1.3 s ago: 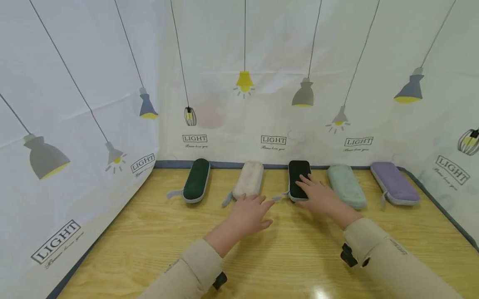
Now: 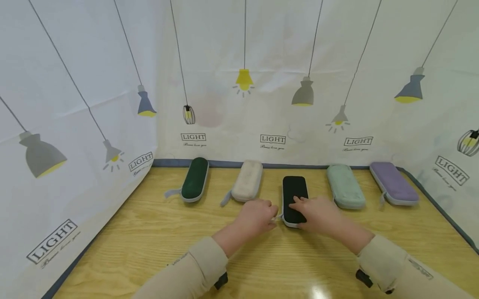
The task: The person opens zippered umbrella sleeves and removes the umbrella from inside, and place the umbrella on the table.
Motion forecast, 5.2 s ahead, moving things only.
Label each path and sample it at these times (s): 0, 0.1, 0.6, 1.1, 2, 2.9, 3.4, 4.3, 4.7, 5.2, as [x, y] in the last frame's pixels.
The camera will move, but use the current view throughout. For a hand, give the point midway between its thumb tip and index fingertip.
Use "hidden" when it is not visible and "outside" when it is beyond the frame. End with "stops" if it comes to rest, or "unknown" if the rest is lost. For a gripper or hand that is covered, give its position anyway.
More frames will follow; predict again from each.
black zippered umbrella case: [295, 201] [295, 202] [291, 214] [291, 220] [288, 220] [290, 224] [290, 226] [296, 222] stops
left hand: [272, 217] [272, 218] [269, 218] [265, 216] [264, 221] [265, 223] [261, 223] [257, 217] [257, 216] [262, 215]
right hand: [292, 213] [291, 215] [286, 228] [287, 234] [288, 221] [290, 222] [289, 221] [293, 217] [292, 216] [289, 213]

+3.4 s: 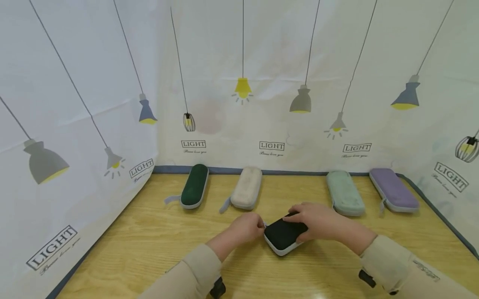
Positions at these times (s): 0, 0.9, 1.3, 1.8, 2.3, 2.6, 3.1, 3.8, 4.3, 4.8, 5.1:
black zippered umbrella case: [289, 232] [295, 229] [295, 227] [295, 228] [296, 227] [294, 227] [292, 228] [292, 229] [288, 226] [284, 219] [283, 219]
left hand: [260, 229] [255, 223] [256, 222] [261, 221] [259, 222] [260, 221] [261, 216] [263, 219] [263, 227] [260, 233] [260, 236]
right hand: [288, 227] [292, 223] [291, 222] [288, 219] [295, 224] [302, 232] [297, 232] [291, 233] [282, 230] [278, 222] [281, 220]

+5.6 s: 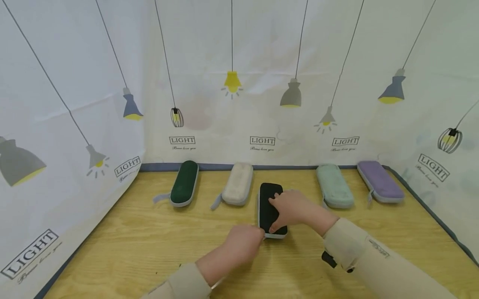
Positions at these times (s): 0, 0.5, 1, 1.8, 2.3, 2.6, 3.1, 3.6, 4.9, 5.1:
black zippered umbrella case: [272, 209] [270, 207] [270, 207] [271, 208] [269, 204] [272, 203] [276, 207] [276, 211] [275, 226] [275, 227]
left hand: [258, 239] [269, 237] [268, 226] [270, 185] [271, 181] [268, 183] [271, 186] [274, 189] [277, 202] [278, 203]
right hand: [269, 211] [267, 208] [271, 212] [280, 237] [280, 231] [288, 228] [296, 227] [299, 235] [293, 225] [293, 222]

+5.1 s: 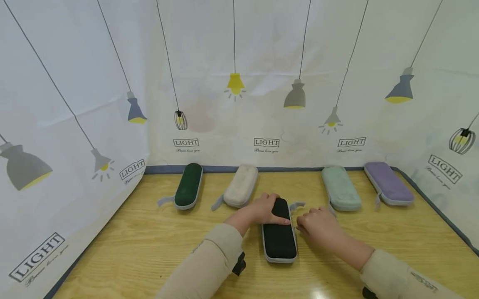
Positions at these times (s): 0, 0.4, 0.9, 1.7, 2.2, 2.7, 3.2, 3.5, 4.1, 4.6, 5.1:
black zippered umbrella case: [279, 230] [279, 233] [279, 233] [279, 232] [277, 232] [279, 232] [285, 231] [288, 231] [293, 231] [290, 222] [286, 219]
black folded umbrella: hidden hidden hidden hidden hidden [274, 232] [274, 232] [278, 233] [280, 231] [277, 223] [277, 220]
left hand: [283, 205] [284, 207] [284, 207] [263, 208] [262, 219] [261, 221] [264, 226] [263, 230] [264, 231] [264, 221] [262, 216]
right hand: [298, 225] [296, 219] [296, 218] [271, 236] [266, 255] [276, 248] [283, 238] [281, 229] [276, 225] [277, 216] [275, 210]

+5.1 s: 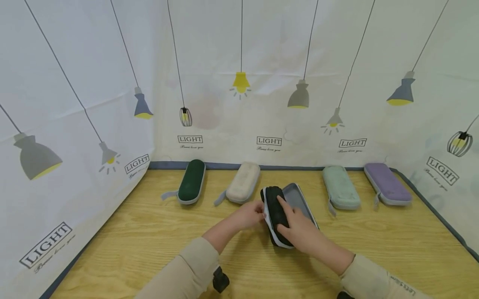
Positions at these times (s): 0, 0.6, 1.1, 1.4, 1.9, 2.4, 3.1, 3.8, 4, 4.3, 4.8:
black zippered umbrella case: [287, 216] [284, 215] [276, 211] [272, 208] [273, 206] [273, 209] [273, 207] [274, 194] [273, 190] [271, 183] [270, 178]
black folded umbrella: [279, 216] [278, 216] [280, 212] [288, 198] [308, 189] [308, 205] [306, 209] [301, 198] [298, 192] [295, 186] [294, 182]
left hand: [265, 212] [262, 211] [258, 204] [252, 201] [252, 196] [250, 196] [256, 198] [259, 198] [259, 193] [259, 187] [260, 183]
right hand: [277, 207] [274, 206] [280, 207] [289, 197] [306, 188] [302, 200] [304, 219] [298, 207] [295, 202] [292, 195] [290, 189]

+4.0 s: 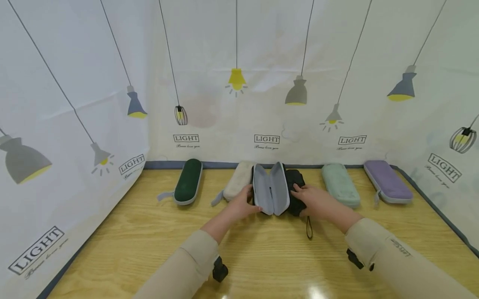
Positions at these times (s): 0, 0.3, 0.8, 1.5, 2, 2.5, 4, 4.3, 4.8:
black zippered umbrella case: [271, 189] [269, 182] stops
black folded umbrella: [296, 192] [293, 185] [292, 181] stops
cream zippered umbrella case: [239, 182] [239, 182] [239, 182] [239, 182] [242, 182] [242, 182] [233, 199] [235, 206] [243, 219]
left hand: [257, 193] [257, 187] [258, 182] [252, 185] [243, 187] [243, 188] [224, 201] [224, 206] [231, 216]
right hand: [293, 201] [290, 195] [289, 189] [292, 189] [296, 199] [289, 210] [277, 217] stops

